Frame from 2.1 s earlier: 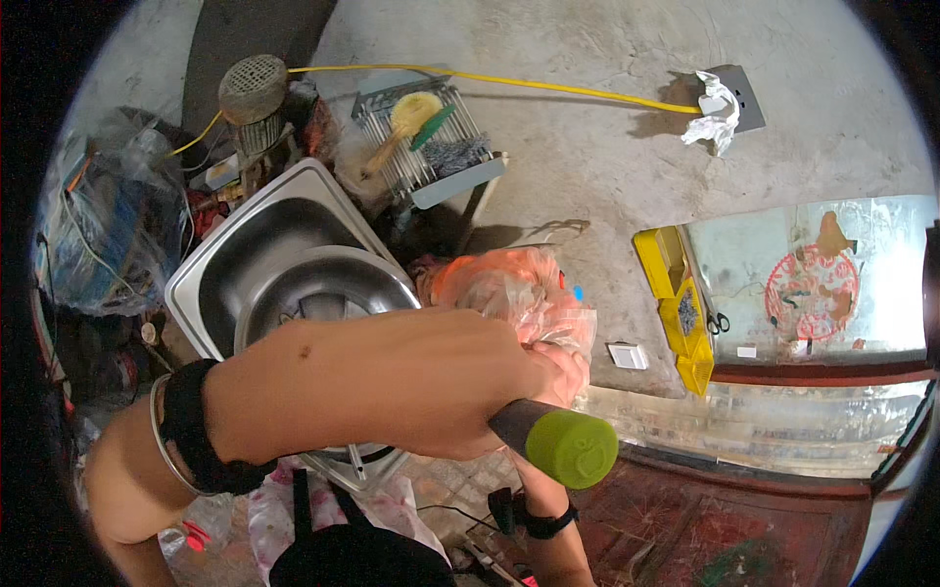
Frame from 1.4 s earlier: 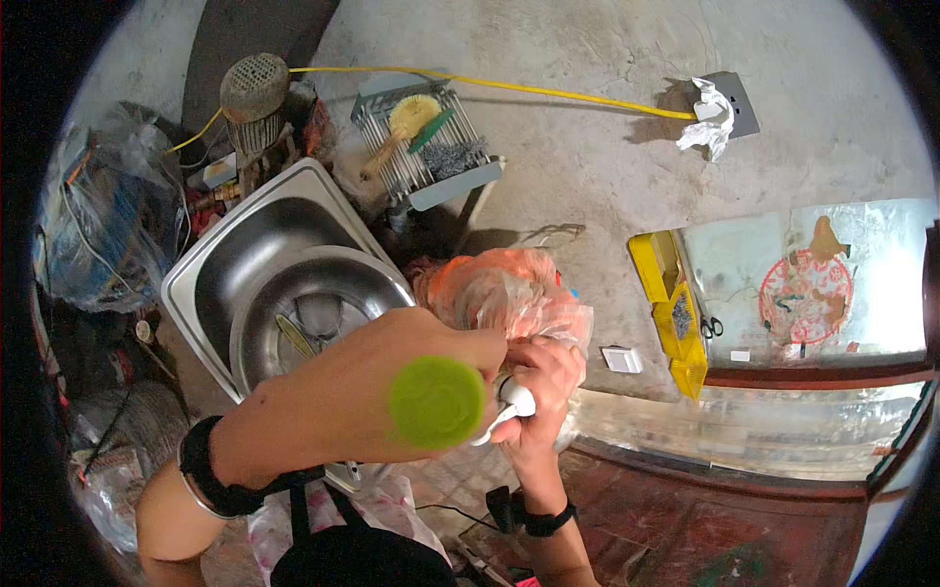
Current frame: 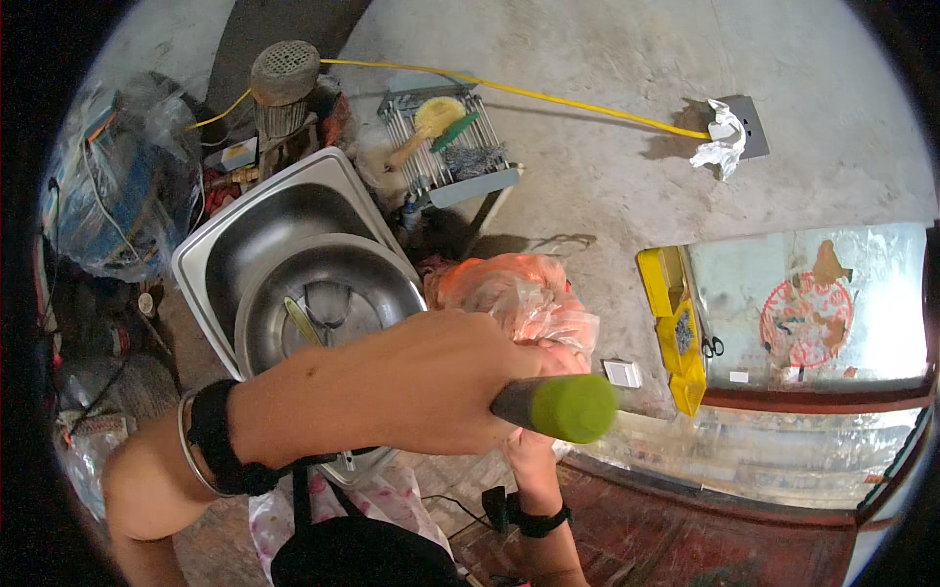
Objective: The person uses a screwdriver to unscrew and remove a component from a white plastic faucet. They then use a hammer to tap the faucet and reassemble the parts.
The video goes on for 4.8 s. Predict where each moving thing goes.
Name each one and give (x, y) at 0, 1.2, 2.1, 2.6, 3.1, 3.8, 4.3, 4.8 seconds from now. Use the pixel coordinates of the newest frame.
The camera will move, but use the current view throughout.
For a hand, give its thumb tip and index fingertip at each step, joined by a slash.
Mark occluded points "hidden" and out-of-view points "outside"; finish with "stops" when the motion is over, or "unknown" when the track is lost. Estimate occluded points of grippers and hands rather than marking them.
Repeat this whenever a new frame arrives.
knife with gray and green handle: (529, 404) (371, 433) (406, 463) (430, 452) (448, 449) (441, 451) (426, 454) (414, 448)
white plastic faucet: hidden (522, 386) (528, 377) (525, 374) (527, 369) stops
left hand: (517, 420)/(507, 395) (411, 396)/(421, 391) (423, 447)/(434, 410) (446, 437)/(442, 393) (466, 435)/(461, 393) (460, 439)/(455, 400) (458, 426)/(450, 381) (432, 418)/(448, 383)
right hand: (485, 404)/(519, 365) (503, 426)/(533, 363) (526, 404)/(557, 349) (520, 405)/(558, 343) (524, 400)/(559, 340) (533, 396)/(571, 324) (535, 398)/(574, 328) (535, 391)/(571, 336)

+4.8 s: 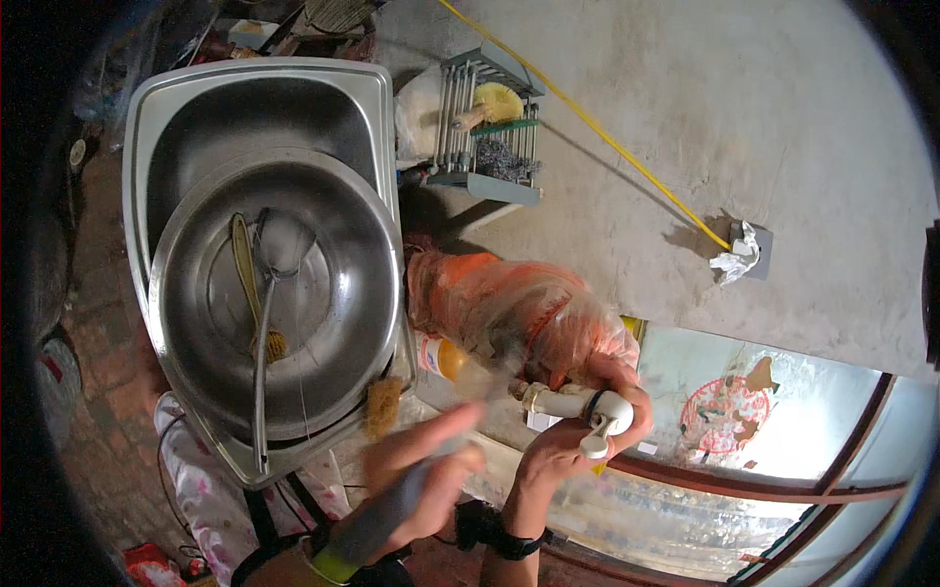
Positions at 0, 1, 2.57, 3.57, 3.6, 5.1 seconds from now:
knife with gray and green handle: (411, 481) (365, 455) (451, 475) (385, 464) (388, 460) hidden
left hand: (453, 449)/(462, 404) (454, 444)/(463, 392) (465, 467)/(482, 420) (422, 444)/(421, 403) (427, 453)/(426, 406) (587, 494)/(627, 459)
right hand: (617, 436)/(622, 385) (611, 448)/(619, 387) (611, 455)/(618, 393) (612, 447)/(618, 392) (612, 449)/(617, 393) (483, 488)/(503, 460)

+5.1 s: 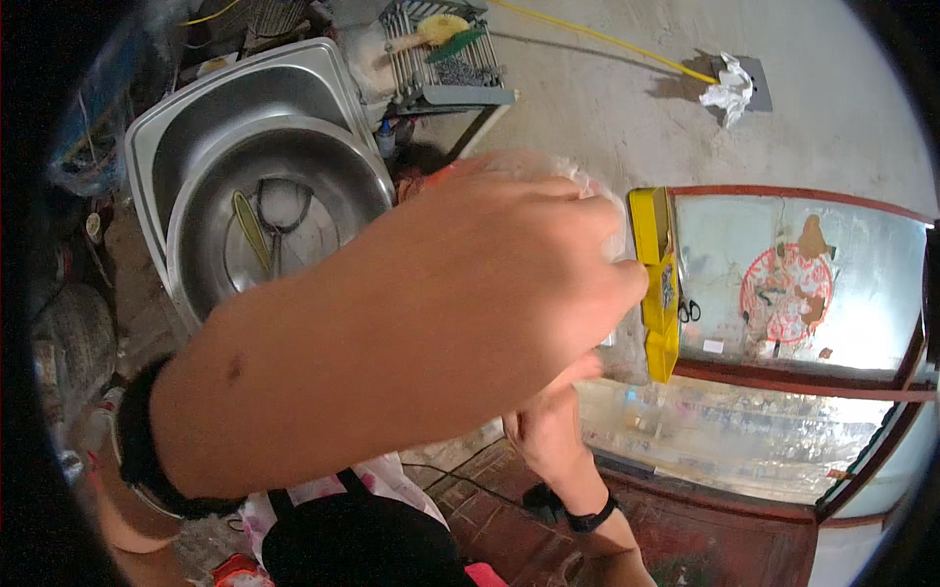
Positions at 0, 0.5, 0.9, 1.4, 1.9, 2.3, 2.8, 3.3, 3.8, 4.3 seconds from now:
left hand: (566, 332)/(614, 279) (579, 324)/(590, 299) (580, 279)/(577, 266) (566, 242)/(560, 239) (560, 229)/(575, 226) (561, 229)/(562, 222) (585, 231)/(578, 221) (584, 231)/(580, 218) (563, 221)/(542, 213) (573, 220)/(559, 208)
right hand: (492, 381)/(502, 338) (488, 326)/(500, 292) (486, 319)/(493, 290) (489, 293)/(502, 270) (491, 293)/(506, 265) (502, 288)/(513, 275) (496, 302)/(511, 272) (471, 314)/(482, 289) (498, 276)/(510, 246) (498, 276)/(512, 240)

